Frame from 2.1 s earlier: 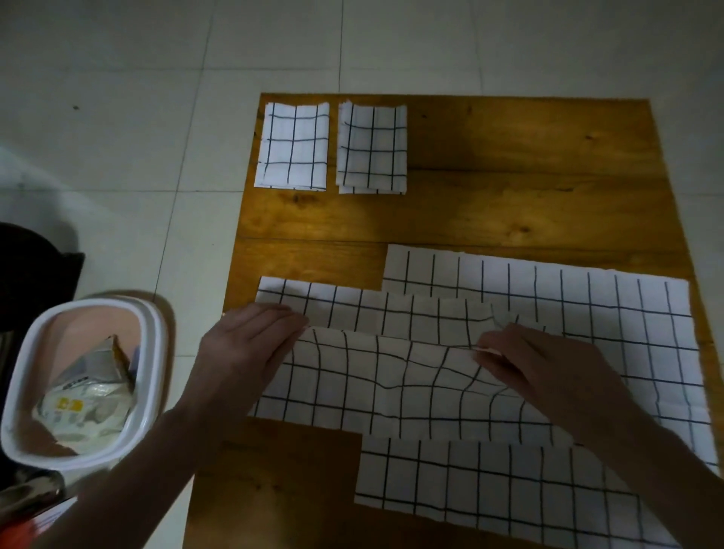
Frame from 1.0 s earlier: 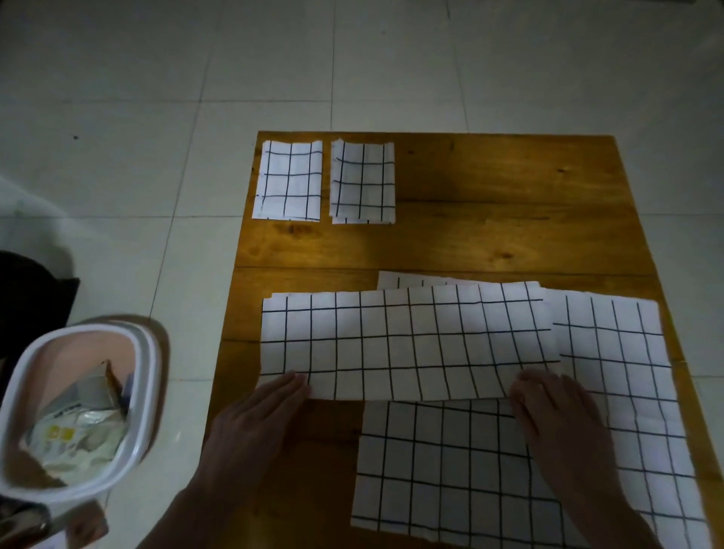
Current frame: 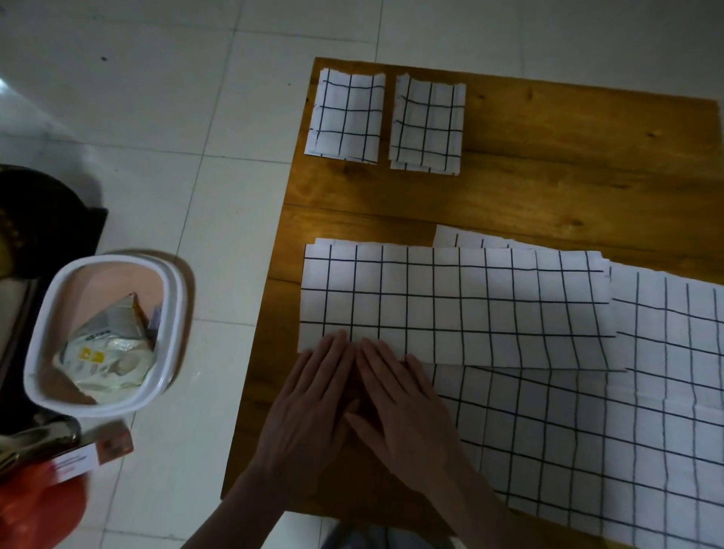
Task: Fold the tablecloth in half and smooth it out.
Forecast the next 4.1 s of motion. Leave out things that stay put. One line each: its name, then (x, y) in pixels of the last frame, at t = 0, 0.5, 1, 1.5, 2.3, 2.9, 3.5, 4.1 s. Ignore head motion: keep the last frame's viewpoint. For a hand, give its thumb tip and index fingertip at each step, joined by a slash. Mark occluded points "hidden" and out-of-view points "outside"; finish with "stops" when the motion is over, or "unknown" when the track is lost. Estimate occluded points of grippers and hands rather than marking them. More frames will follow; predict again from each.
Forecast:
white checked tablecloth: (455, 306) (461, 304) (464, 303) (466, 303) (460, 301) (460, 303) (496, 311) (446, 303)
left hand: (356, 399)/(348, 347) (365, 400)/(357, 348) (441, 404)/(433, 352) (469, 406)/(465, 356) (469, 406)/(466, 355) (473, 405)/(467, 356) (481, 418)/(472, 363) (379, 366)/(355, 321)
right hand: (348, 410)/(363, 352) (423, 409)/(437, 354) (466, 404)/(481, 357) (517, 404)/(532, 359) (589, 374)/(601, 357) (598, 357)/(624, 352) (660, 364)/(654, 368) (493, 311)/(481, 293)

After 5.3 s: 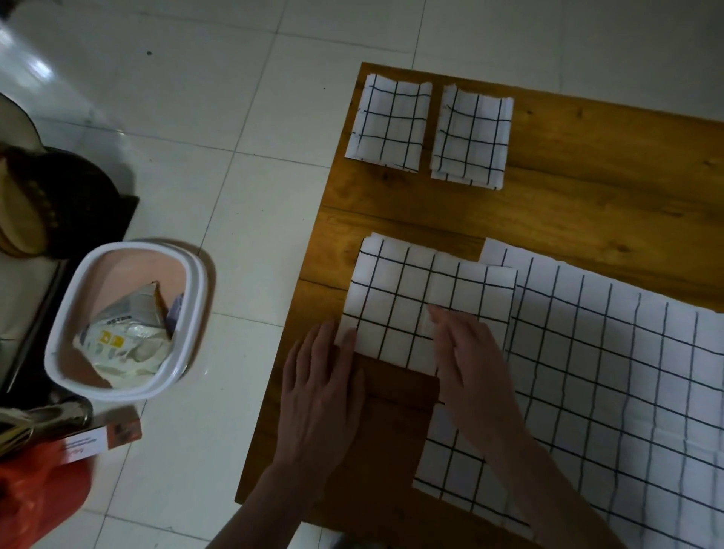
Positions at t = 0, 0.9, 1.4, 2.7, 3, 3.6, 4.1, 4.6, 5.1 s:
white checked tablecloth: (425, 306) (426, 307) (429, 314) (470, 297) (469, 297) (457, 309) (457, 312) (462, 328) (469, 354)
left hand: (356, 372)/(347, 330) (384, 401)/(370, 351) (386, 389)/(371, 342) (436, 422)/(434, 370) (440, 424)/(436, 370) (404, 422)/(423, 385) (413, 413)/(428, 384) (416, 413)/(431, 393) (405, 417)/(415, 398)
right hand: (441, 330)/(430, 305) (450, 427)/(458, 373) (505, 380)/(492, 337) (478, 432)/(493, 374) (504, 426)/(523, 374) (495, 395)/(497, 383) (490, 388)/(488, 377) (512, 409)/(500, 380) (536, 442)/(516, 411)

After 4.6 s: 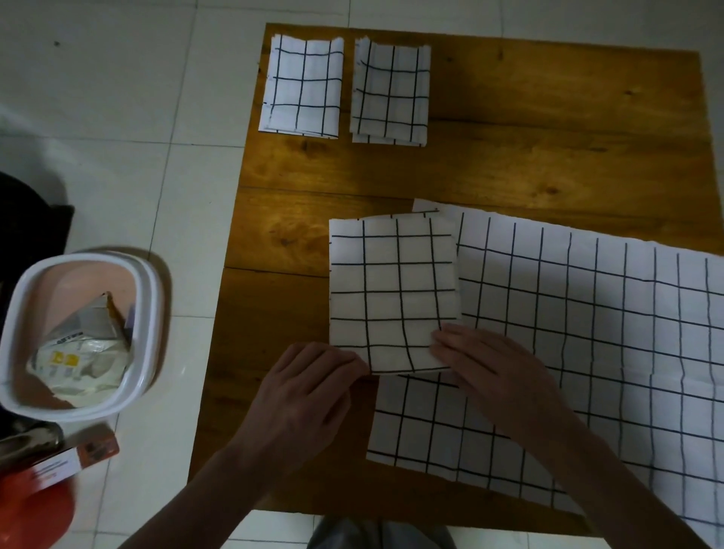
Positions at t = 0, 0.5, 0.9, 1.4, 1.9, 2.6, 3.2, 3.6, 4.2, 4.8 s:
white checked tablecloth: (394, 293) (403, 318) (399, 328) (406, 336) (405, 329) (410, 319) (411, 316) (413, 317) (406, 317) (398, 317)
left hand: (353, 386)/(364, 363) (340, 391)/(350, 371) (354, 382)/(352, 369) (347, 360)/(348, 340) (342, 330)/(342, 323) (349, 317)/(346, 317) (402, 425)/(390, 358) (393, 415)/(381, 362) (384, 414)/(374, 358) (376, 326)/(364, 280)
right hand: (452, 366)/(437, 340) (476, 394)/(457, 367) (475, 385)/(468, 366) (464, 350)/(460, 343) (460, 321)/(460, 321) (461, 301)/(467, 303) (393, 410)/(400, 355) (390, 415)/(402, 361) (435, 401)/(457, 348) (406, 328)/(413, 284)

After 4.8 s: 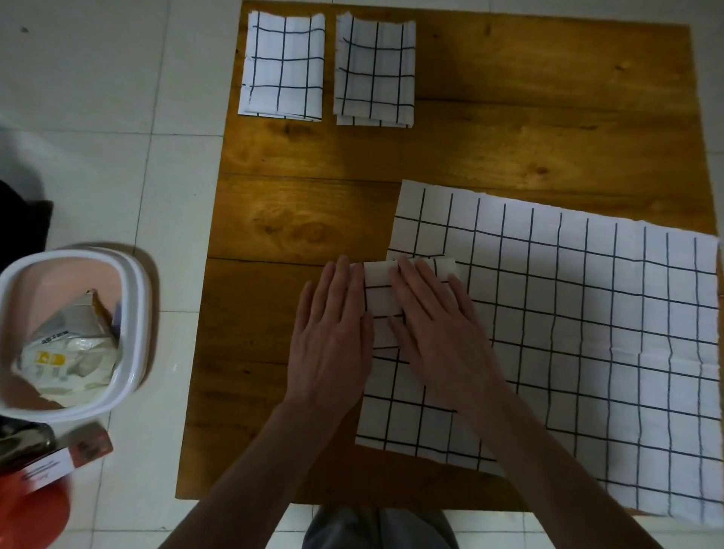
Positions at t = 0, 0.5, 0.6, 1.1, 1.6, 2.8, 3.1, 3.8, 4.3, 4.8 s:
left hand: (365, 313)/(352, 268) (365, 319)/(351, 270) (364, 319)/(352, 270) (359, 329)/(332, 279) (351, 324)/(308, 276) unknown
right hand: (396, 315)/(402, 270) (393, 302)/(402, 253) (392, 294)/(400, 244) (392, 285)/(389, 266) (396, 277)/(391, 272) unknown

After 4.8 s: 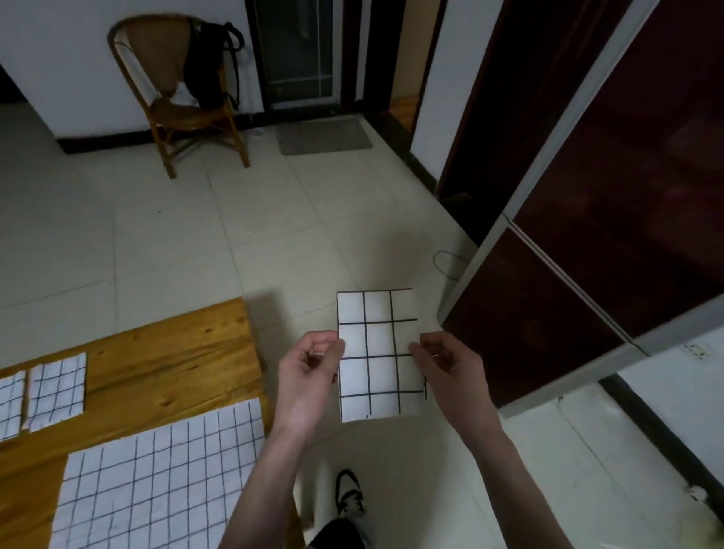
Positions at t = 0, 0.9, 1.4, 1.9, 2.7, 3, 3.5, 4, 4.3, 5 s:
white checked tablecloth: (380, 354) (354, 193) (318, 150) (253, 119) (121, 90) (59, 85) outside outside outside outside
left hand: (339, 340)/(341, 337) (324, 187)/(328, 191) (293, 146)/(295, 149) (228, 114)/(231, 119) (95, 96)/(99, 97) (38, 95)/(42, 98) outside outside outside outside
right hand: (413, 348)/(414, 345) (375, 182)/(374, 180) (333, 138)/(333, 133) (264, 106)/(263, 103) (124, 73)/(123, 71) (62, 69)/(60, 68) outside outside outside outside

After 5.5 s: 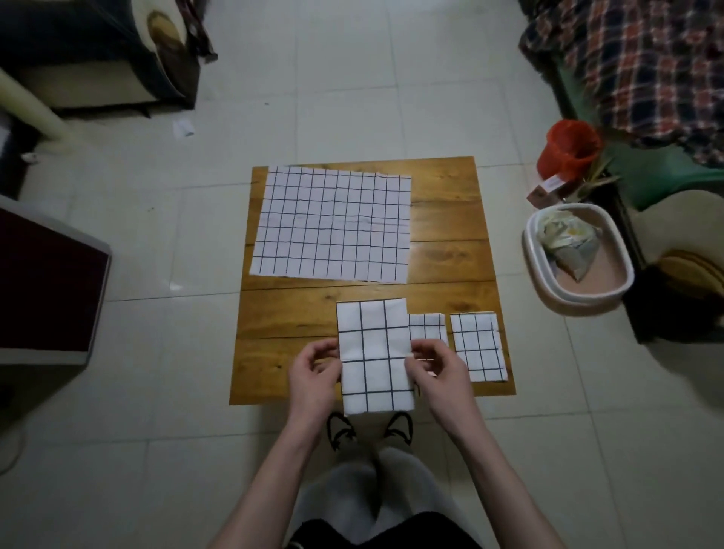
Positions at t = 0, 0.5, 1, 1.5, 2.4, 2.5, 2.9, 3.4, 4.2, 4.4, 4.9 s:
white checked tablecloth: (374, 355) (362, 344) (368, 348) (359, 347) stops
left hand: (345, 357)/(340, 341) (338, 347)/(334, 337) (346, 348)/(343, 339) (335, 345)/(335, 338) (268, 352)/(258, 327) (236, 362)/(223, 334) (65, 440)/(43, 402) outside outside outside outside
right hand: (408, 358)/(409, 343) (387, 342)/(385, 339) (390, 348)/(389, 344) (378, 350)/(380, 337) (328, 351)/(340, 309) (306, 363)/(321, 308) (135, 411)/(156, 331) outside outside outside/(5, 87) (46, 29)/(85, 6)

